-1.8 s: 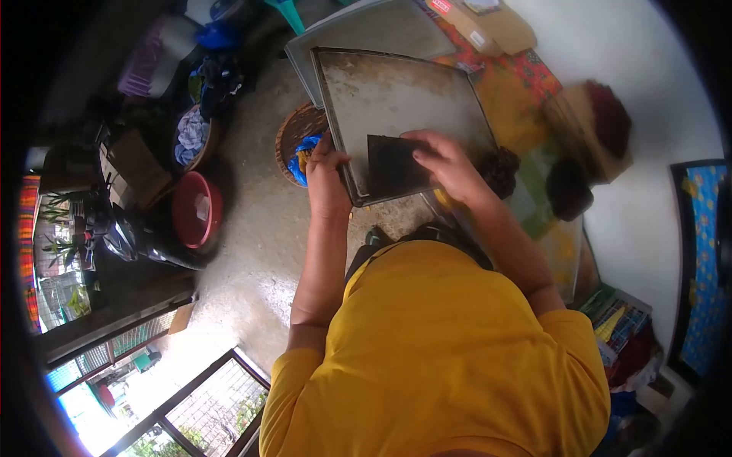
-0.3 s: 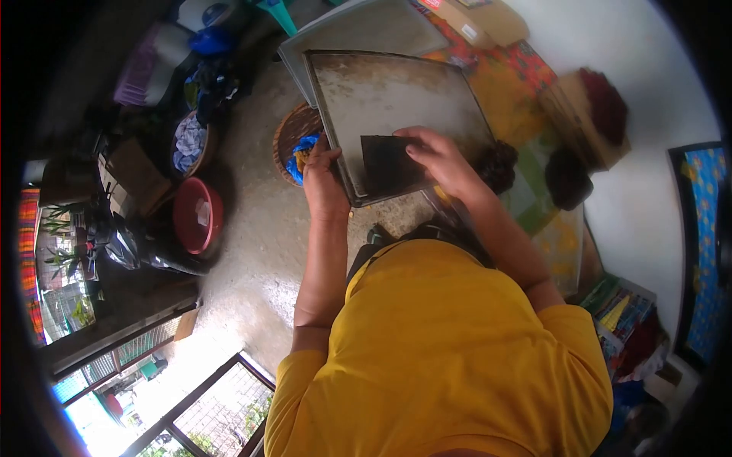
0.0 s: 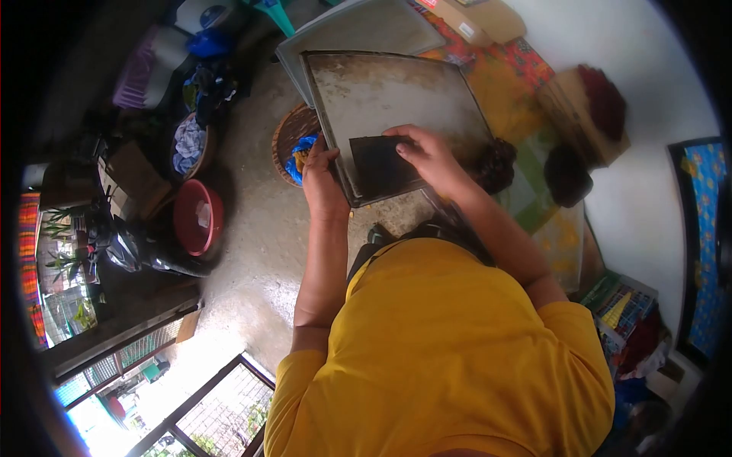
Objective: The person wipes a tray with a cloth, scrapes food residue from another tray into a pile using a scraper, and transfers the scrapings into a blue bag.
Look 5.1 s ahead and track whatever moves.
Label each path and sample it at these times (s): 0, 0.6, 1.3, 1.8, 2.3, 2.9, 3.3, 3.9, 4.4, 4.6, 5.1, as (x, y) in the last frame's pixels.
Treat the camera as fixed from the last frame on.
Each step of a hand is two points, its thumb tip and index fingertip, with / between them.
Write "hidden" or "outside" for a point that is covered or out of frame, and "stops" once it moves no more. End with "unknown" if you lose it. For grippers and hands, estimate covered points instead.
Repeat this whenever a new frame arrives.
brown-stained metal tray: (387, 119) (385, 117) (388, 121) (387, 118) (388, 120) (386, 121) (392, 120) (400, 119) (401, 117) (400, 119) (406, 117)
black square scraper: (382, 166) (382, 167) (381, 166) (394, 155) (384, 171) (381, 172) (394, 165) (507, 153) (451, 147) (458, 152) (468, 151)
right hand: (398, 149)/(386, 138) (396, 150)/(385, 140) (398, 153)/(387, 142) (410, 142)/(400, 128) (402, 181)/(400, 145) (399, 175)/(391, 145) (407, 169)/(400, 140) (515, 159)/(516, 139) (465, 148)/(459, 126) (470, 155)/(466, 134) (480, 153)/(481, 136)

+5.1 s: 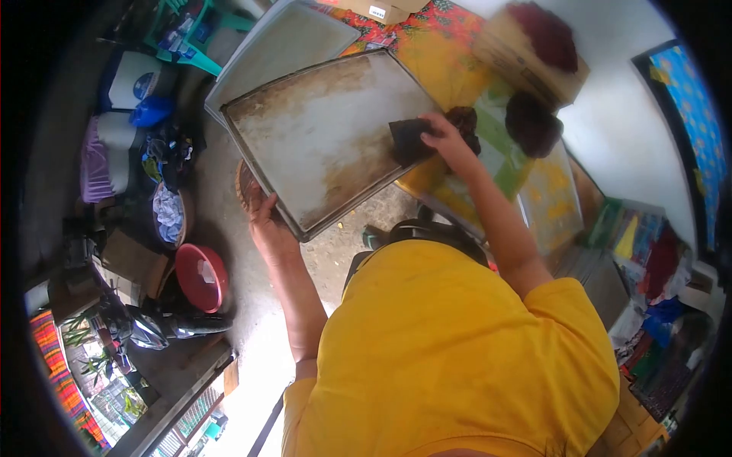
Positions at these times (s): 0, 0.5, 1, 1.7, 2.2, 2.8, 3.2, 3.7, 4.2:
black square scraper: (411, 139) (411, 139) (497, 94) stops
dark patterned cloth: (463, 129) (463, 129) (463, 129) (372, 142) (485, 108) (323, 184) (267, 135) (380, 67) (446, 145)
left hand: (272, 198)/(259, 177) (290, 211)/(262, 181) (279, 212)/(265, 189) (278, 202)/(270, 186) (272, 202)/(263, 191) (250, 203)/(264, 191) (274, 200)/(265, 195) (276, 205)/(268, 198) (269, 201)/(261, 195)
right hand: (422, 137)/(418, 118) (422, 135)/(416, 116) (501, 100)/(514, 99) (378, 179)/(361, 163) (487, 101)/(487, 80) (306, 213)/(283, 194) (230, 144)/(228, 131) (366, 56)/(372, 51) (432, 123)/(443, 124)

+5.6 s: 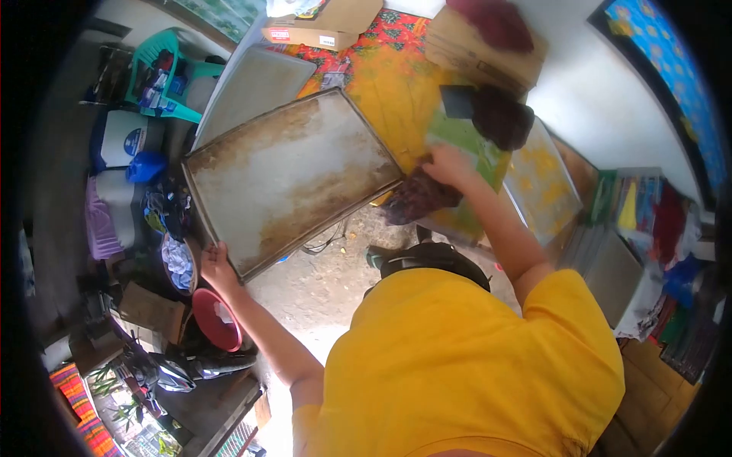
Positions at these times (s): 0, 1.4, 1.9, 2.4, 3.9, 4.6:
black square scraper: (457, 102) (383, 159) (383, 170) (372, 173) (373, 176) (380, 166)
left hand: (221, 243)/(215, 239) (207, 242)/(200, 238) (209, 242)/(204, 239) (205, 240)/(201, 235) (207, 242)/(201, 238) (210, 243)/(203, 238)
right hand: (423, 164)/(430, 152) (392, 157)/(381, 148) (391, 169)/(374, 168) (386, 172)/(370, 165) (386, 170)/(372, 167) (390, 161)/(378, 156)

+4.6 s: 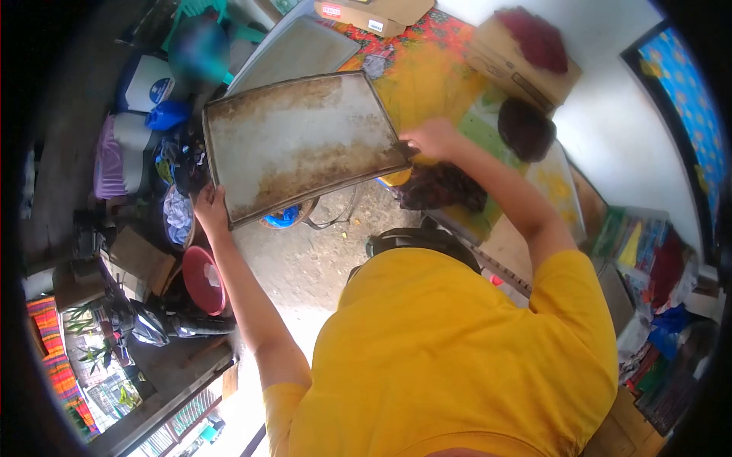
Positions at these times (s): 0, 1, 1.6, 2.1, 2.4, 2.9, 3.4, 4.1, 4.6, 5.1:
brown-stained metal tray: (300, 143) (299, 140) (257, 117) (245, 129) (179, 128) (212, 47) (285, 80) (301, 76) (284, 75) (285, 77)
black square scraper: (401, 149) (489, 112) stops
left hand: (219, 187)/(213, 182) (222, 186)/(219, 182) (182, 169)/(180, 162) (169, 190)/(168, 187) (131, 188)/(130, 185) (215, 87)/(213, 82) (351, 53)/(345, 50) (337, 103)/(318, 80) (311, 91)/(289, 78) (351, 174)/(351, 165)
right hand: (412, 145)/(402, 138) (489, 110)/(506, 102) (478, 48)/(505, 49) (375, 70)/(381, 63) (383, 97)/(388, 94) (382, 124)/(380, 122) (416, 157)/(417, 164) (405, 169)/(405, 164) (412, 165)/(410, 170) (433, 129)/(409, 141)

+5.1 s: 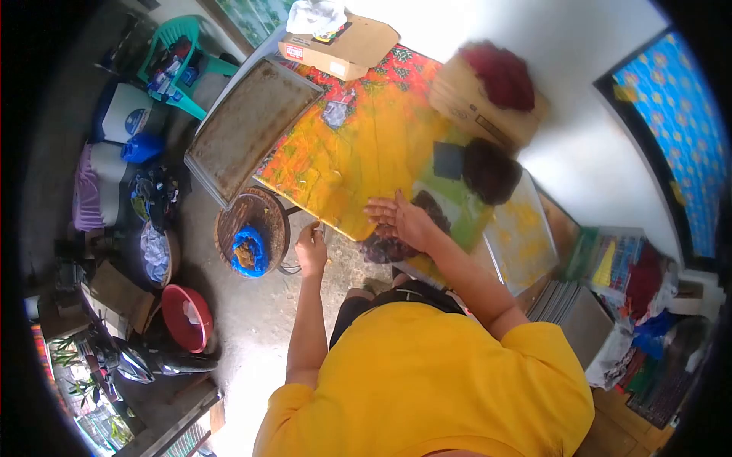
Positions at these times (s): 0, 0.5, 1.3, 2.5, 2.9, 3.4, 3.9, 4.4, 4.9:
metal tray with yellow residue: (518, 235) (518, 235) (518, 235) (518, 229) (520, 230) (549, 228) (562, 231) (574, 244) (585, 260)
left hand: (316, 233)/(316, 224) (313, 285)/(311, 289) (460, 316)/(453, 314) (482, 201)/(468, 194) (489, 198)/(477, 198) (527, 197)/(522, 193) (542, 195)/(536, 192) (559, 237)/(556, 231) (600, 243)/(599, 236)
right hand: (393, 192)/(370, 204) (422, 265)/(418, 275) (508, 266)/(509, 267) (553, 255)/(555, 259) (552, 256)/(553, 259) (521, 268)/(530, 259) (549, 258)/(554, 258) (551, 270)/(558, 264) (613, 251)/(612, 244)

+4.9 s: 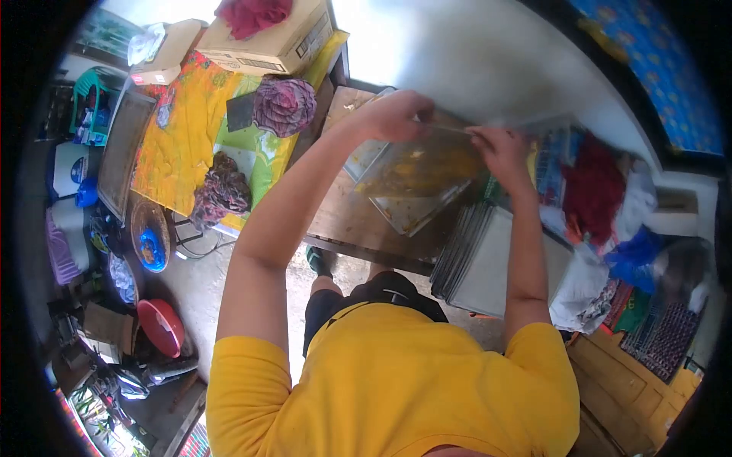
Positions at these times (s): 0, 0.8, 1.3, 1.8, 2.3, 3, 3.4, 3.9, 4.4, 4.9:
metal tray with yellow residue: (429, 166) (475, 111) (493, 123) (499, 112) (475, 100) (484, 98) stops
metal tray with yellow residue: (368, 158) (368, 158) (380, 141) (385, 128) (432, 127) (554, 303) (310, 211) (147, 322) (97, 329) (80, 216)
left hand: (426, 130)/(424, 120) (353, 175)/(351, 177) (356, 172)/(357, 173) (372, 177)/(374, 171) (366, 201)/(370, 197) (341, 209)/(347, 204) (306, 208)/(310, 196) (220, 304)/(214, 283) (177, 301)/(184, 288) (168, 236)/(180, 230)
right hand: (475, 140)/(475, 130) (527, 105)/(534, 101) (548, 116)/(556, 113) (537, 101)/(543, 98) (513, 75)/(515, 74) (506, 105)/(524, 96) (427, 197)/(409, 205) (361, 187)/(347, 181) (203, 159)/(217, 161) (189, 111)/(204, 101)

